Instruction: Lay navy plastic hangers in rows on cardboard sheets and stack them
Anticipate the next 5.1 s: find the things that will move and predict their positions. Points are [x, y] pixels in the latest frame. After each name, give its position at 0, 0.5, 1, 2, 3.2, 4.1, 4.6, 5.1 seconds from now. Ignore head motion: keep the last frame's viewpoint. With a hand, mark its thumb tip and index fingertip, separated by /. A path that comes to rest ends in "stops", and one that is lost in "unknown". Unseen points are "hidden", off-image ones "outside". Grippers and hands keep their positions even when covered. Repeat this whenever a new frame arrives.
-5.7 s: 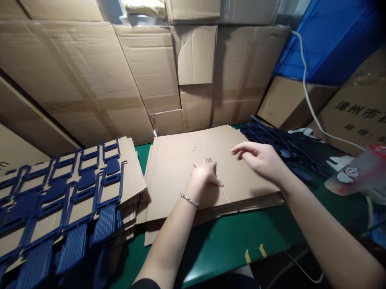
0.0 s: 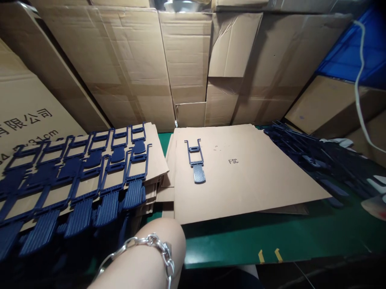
navy plastic hanger: hidden hidden hidden hidden [234, 144] [250, 147] [248, 152] [248, 152]

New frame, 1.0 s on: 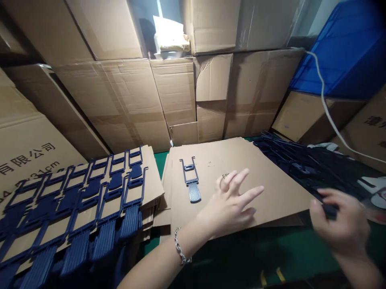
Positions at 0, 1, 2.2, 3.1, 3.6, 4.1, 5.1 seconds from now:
navy plastic hanger: [191, 179] [191, 179] [191, 179] [191, 179] [192, 174] [191, 172] [183, 170]
navy plastic hanger: hidden hidden [212, 163] [216, 169] [215, 167] [212, 170] [204, 172]
navy plastic hanger: hidden hidden [226, 161] [241, 163] [239, 169] stops
left hand: [254, 212]/[261, 190] [218, 186]/[209, 173] [218, 187]/[208, 173] unknown

